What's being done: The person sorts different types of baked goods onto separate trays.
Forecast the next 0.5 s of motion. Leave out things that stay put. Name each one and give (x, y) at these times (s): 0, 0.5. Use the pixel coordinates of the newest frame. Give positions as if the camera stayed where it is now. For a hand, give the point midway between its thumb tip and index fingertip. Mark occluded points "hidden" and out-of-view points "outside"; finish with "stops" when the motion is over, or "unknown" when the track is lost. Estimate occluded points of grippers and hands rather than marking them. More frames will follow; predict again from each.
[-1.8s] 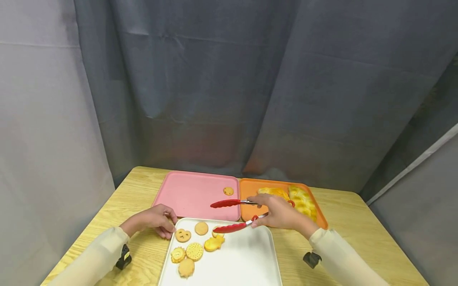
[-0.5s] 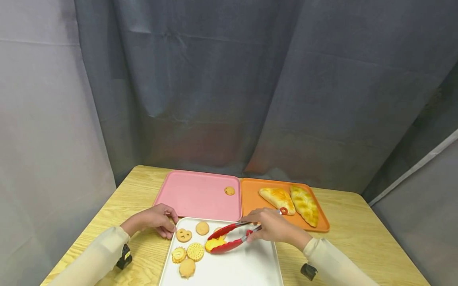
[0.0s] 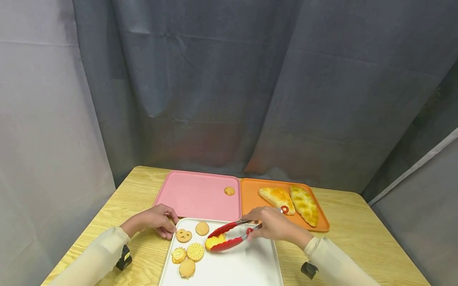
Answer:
red-tipped tongs: (243, 230) (245, 214)
yellow fish-shaped cookie: (215, 241) (217, 220)
right hand: (250, 227) (252, 213)

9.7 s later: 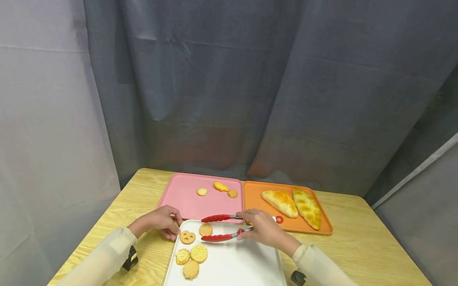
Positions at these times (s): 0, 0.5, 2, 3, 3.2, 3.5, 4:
red-tipped tongs: (237, 226) (236, 228) (245, 213) (261, 203) (260, 204) (260, 203) hidden
plain tan round cookie: (206, 230) (206, 230) (214, 213) (234, 204) stops
right hand: (243, 224) (242, 227) (250, 212) (264, 204) stops

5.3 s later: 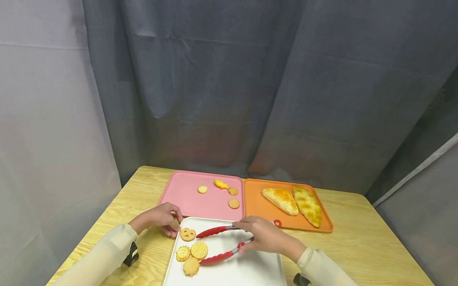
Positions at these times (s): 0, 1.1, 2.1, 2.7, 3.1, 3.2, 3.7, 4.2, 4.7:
red-tipped tongs: (235, 239) (236, 232) (246, 206) (245, 194) (245, 193) (245, 194) (244, 195) (243, 196) hidden
round yellow dotted cracker: (199, 250) (203, 240) (213, 206) (216, 192) stops
right hand: (242, 236) (242, 230) (251, 207) (250, 194) stops

